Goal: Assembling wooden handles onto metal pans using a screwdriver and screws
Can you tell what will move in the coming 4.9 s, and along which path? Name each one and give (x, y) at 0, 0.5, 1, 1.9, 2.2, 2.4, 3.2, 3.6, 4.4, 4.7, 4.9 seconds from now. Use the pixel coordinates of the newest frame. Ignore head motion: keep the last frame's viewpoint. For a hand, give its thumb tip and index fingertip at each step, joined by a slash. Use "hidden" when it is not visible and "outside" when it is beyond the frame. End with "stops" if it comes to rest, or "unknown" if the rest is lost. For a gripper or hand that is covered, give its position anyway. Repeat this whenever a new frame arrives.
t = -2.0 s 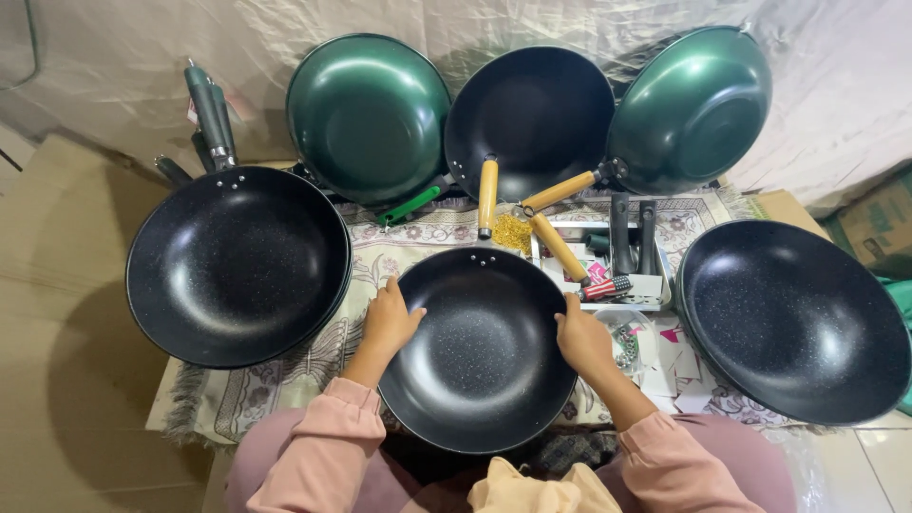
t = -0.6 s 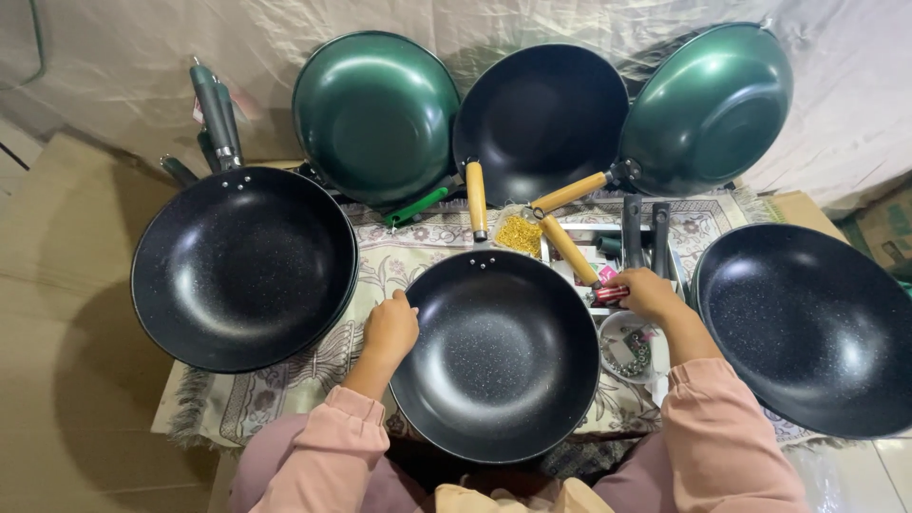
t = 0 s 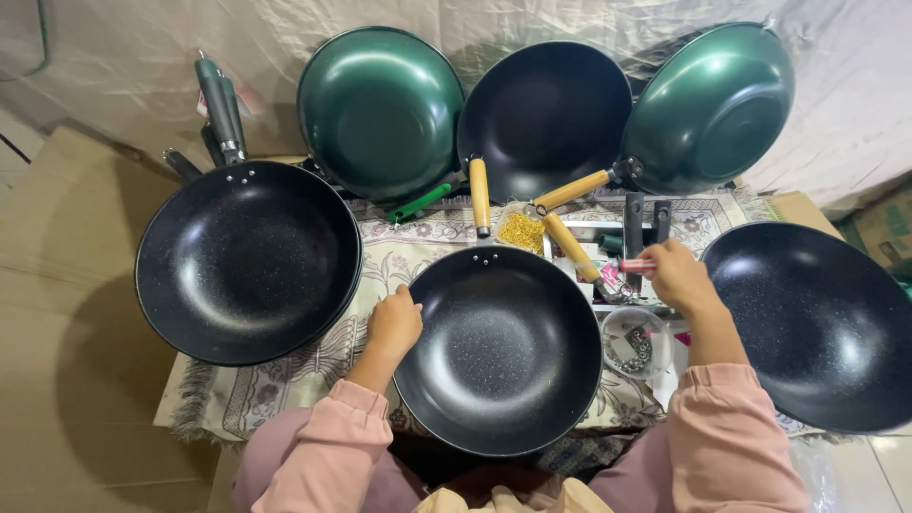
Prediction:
red, white and blue screwdriver: (636, 265) (541, 264) (491, 285) (493, 288) (493, 288) (492, 296) (476, 301) stops
left hand: (417, 303)/(403, 303) (434, 318)/(413, 275) (440, 332)/(425, 279) (437, 332)/(424, 290) (437, 331)/(425, 291) (449, 319)/(431, 286) (475, 313)/(478, 322) (477, 310)/(472, 322) (469, 306)/(484, 313) (466, 307)/(481, 318) (468, 309)/(480, 321)
right hand: (648, 274)/(642, 263) (540, 276)/(545, 261) (499, 310)/(487, 284) (503, 314)/(491, 288) (504, 314)/(492, 288) (491, 313)/(499, 290) (480, 316)/(499, 307) (468, 327)/(479, 331) (469, 323)/(479, 334) stops

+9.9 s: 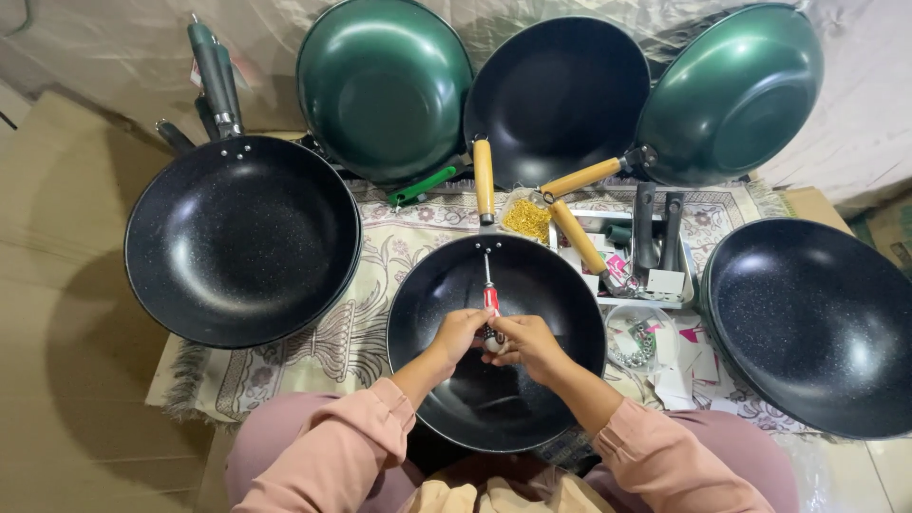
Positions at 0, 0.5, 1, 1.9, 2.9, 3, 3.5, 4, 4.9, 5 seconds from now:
right hand: (486, 318)/(487, 331) (489, 315)/(488, 328) (487, 315)/(489, 331) (489, 318)/(491, 332) (486, 315)/(496, 323) (488, 313)/(499, 321) (490, 312)/(495, 318) (503, 304)/(506, 316) (498, 309)/(496, 320) (499, 309)/(497, 320)

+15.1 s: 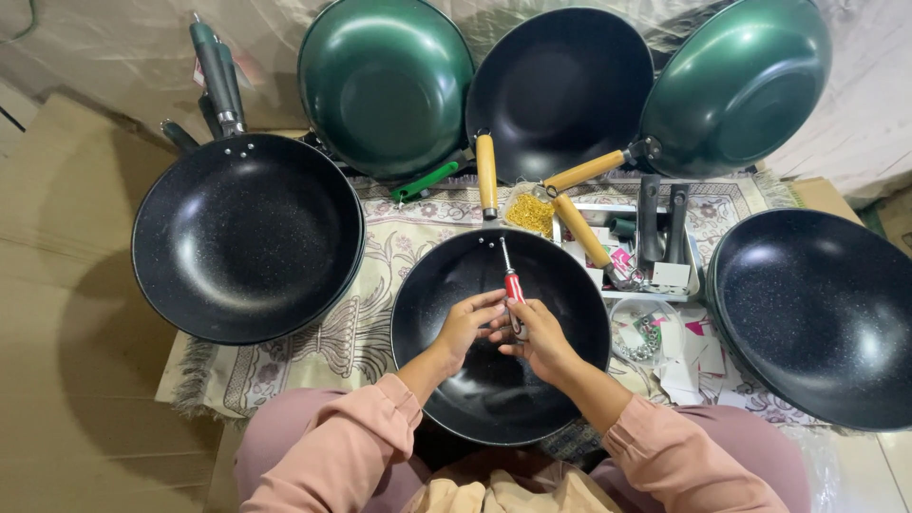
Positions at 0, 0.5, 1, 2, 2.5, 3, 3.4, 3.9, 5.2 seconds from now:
red, white and blue screwdriver: (513, 288) (513, 289) (514, 289) (510, 287) (511, 286) (511, 286) (527, 289) (608, 241) hidden
black speckled pan with wooden handle: (502, 336) (502, 336) (502, 336) (502, 336) (502, 336) (502, 336) (502, 336) (502, 336) (492, 318)
left hand: (506, 306)/(506, 289) (505, 307)/(505, 292) (506, 308)/(506, 292) (504, 309)/(506, 303) (503, 307)/(509, 300) (504, 305)/(509, 295) (517, 303)/(519, 301) (610, 260)/(599, 250) (608, 284)/(621, 254)
right hand: (511, 294)/(510, 303) (512, 294)/(510, 304) (515, 296)/(512, 305) (523, 291)/(516, 291) (513, 295)/(509, 301) (509, 294)/(507, 302) (523, 303)/(525, 306) (598, 262)/(614, 246) (614, 255)/(617, 238)

